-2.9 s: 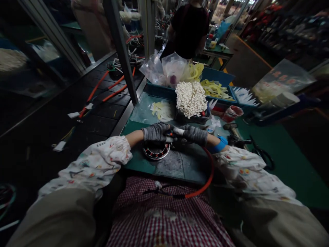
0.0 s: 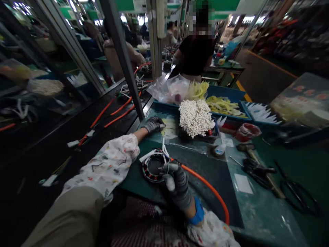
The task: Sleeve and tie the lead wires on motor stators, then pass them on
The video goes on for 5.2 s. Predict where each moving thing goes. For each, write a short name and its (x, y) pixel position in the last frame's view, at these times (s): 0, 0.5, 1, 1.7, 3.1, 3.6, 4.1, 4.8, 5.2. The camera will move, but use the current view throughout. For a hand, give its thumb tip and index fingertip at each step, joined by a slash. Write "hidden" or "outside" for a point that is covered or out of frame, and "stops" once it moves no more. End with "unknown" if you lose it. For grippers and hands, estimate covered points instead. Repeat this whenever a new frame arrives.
motor stator with orange cable: (155, 167) (158, 164) (157, 165) (158, 160) (163, 176) (163, 174) (168, 171) (166, 166) (162, 162)
pale curved insulation paper: (162, 128) (163, 163) hidden hidden hidden hidden hidden hidden hidden
left hand: (167, 126)/(163, 125) (152, 173)/(160, 163) (151, 180)/(163, 176) unknown
right hand: (164, 174)/(163, 168) (191, 158)/(182, 159) (167, 174)/(165, 168) (152, 172)/(152, 166) (166, 181)/(169, 166) (162, 190)/(162, 182) (175, 187)/(171, 176) (170, 176)/(166, 171) (173, 162)/(168, 158)

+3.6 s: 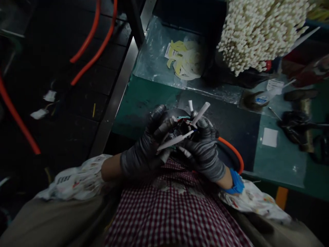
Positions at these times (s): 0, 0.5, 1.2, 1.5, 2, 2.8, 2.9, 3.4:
motor stator with orange cable: (179, 129) (185, 125) (182, 119) (177, 114) (175, 114) (179, 114) stops
thin white tie: hidden hidden hidden hidden hidden (202, 139) (203, 129) hidden
left hand: (173, 150)/(175, 119) (183, 140)/(194, 118) (180, 128)/(186, 99) (168, 120)/(178, 120) (162, 131)/(176, 127) (175, 128)/(179, 125) (175, 129)/(178, 125) (180, 132)/(179, 126)
right hand: (175, 143)/(175, 135) (191, 140)/(188, 130) (185, 129)/(179, 123) (194, 114)/(185, 109) (247, 69)/(256, 68) (256, 122)/(252, 121) (236, 128)/(236, 128) (183, 133)/(179, 126)

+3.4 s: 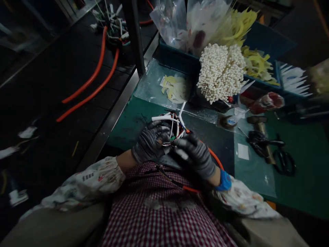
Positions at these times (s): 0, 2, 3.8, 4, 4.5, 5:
thin white tie: hidden hidden hidden (171, 145) (174, 140) (174, 138)
left hand: (172, 145)/(171, 139) (156, 140)/(167, 141) (168, 146)/(166, 142) stops

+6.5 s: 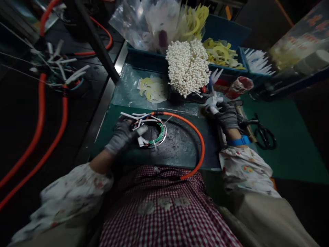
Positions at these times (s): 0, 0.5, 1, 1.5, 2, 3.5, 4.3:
motor stator with orange cable: (153, 132) (154, 134) (150, 145) (160, 141) (170, 132) (167, 130) (158, 137)
small white glue bottle: (212, 103) (169, 153) (167, 161) (181, 154) (187, 145) (212, 110) (212, 110)
thin white tie: (169, 119) (176, 137) (169, 159) (180, 148) (183, 136) hidden hidden
thin white tie: (155, 145) (155, 159) (156, 172) (163, 166) (178, 158) (179, 149) hidden
left hand: (142, 128)/(142, 123) (146, 125)/(148, 115) (140, 157)/(146, 139) (156, 147)/(160, 129) (176, 120)/(175, 118) (166, 130)/(168, 113) (161, 138)/(157, 122)
right hand: (210, 107)/(214, 107) (164, 159)/(163, 150) (157, 164)/(159, 157) (173, 153)/(171, 148) (181, 144)/(178, 136) (210, 128)/(208, 117) (165, 154)/(158, 148)

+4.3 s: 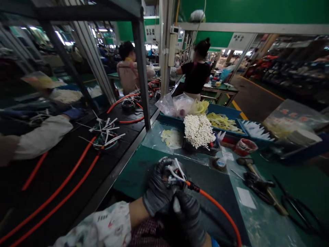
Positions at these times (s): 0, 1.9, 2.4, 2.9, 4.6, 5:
motor stator with orange cable: (172, 178) (82, 158) (88, 159) stops
right hand: (177, 201)/(171, 192) (71, 178)/(63, 182) (172, 226)/(161, 215) outside unknown

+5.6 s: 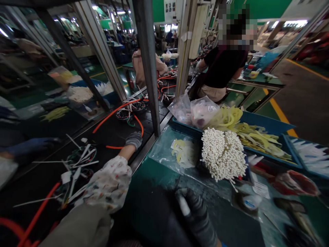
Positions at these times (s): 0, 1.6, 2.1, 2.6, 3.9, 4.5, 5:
motor stator with orange cable: (123, 114) (169, 189) (176, 195) (177, 195) (183, 195) stops
left hand: (147, 139)/(143, 135) (171, 198)/(172, 195) (160, 202)/(172, 210) (169, 203)/(176, 206) (198, 224)/(201, 213) (180, 158)/(183, 154) (175, 151)/(179, 151)
right hand: (180, 199)/(177, 192) (187, 233)/(173, 243) (200, 207)/(191, 196) (191, 208)/(184, 209) (206, 228)/(210, 225) (188, 208)/(188, 202) (195, 210)/(192, 204)

